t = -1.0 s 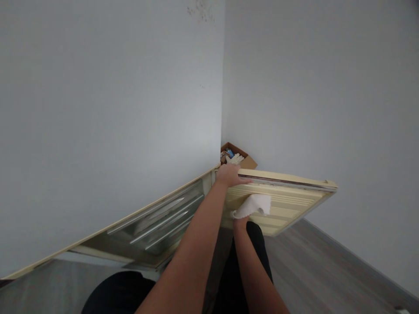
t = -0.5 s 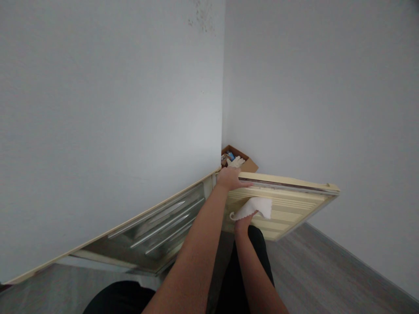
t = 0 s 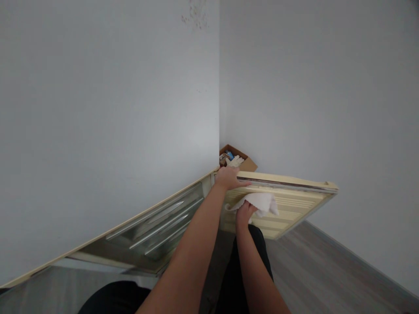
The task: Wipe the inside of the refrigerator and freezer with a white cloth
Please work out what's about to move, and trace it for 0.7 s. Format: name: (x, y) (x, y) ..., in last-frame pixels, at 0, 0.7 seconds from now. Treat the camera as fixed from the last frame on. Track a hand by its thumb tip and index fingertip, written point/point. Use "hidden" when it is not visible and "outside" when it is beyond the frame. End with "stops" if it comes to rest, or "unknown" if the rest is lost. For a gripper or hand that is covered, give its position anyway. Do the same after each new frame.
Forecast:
right hand: (242, 199)/(239, 194) (227, 207)/(227, 199)

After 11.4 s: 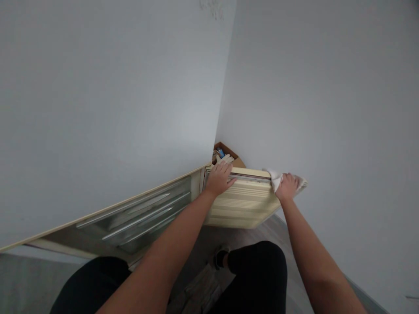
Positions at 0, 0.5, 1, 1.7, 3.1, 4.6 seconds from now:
white cloth: hidden (278, 177) (276, 180) (277, 178) (270, 182) (234, 235)
cream freezer door: (250, 196) (251, 193) (253, 199) (251, 198) (255, 206) (236, 272)
gray-brown patterned rag: (200, 290) (200, 290) (200, 290) (200, 290) (200, 290) outside
left hand: (236, 179)/(232, 166) (233, 186)/(231, 168) (233, 191)/(230, 168) (233, 192)/(231, 168) (231, 194)/(229, 167) outside

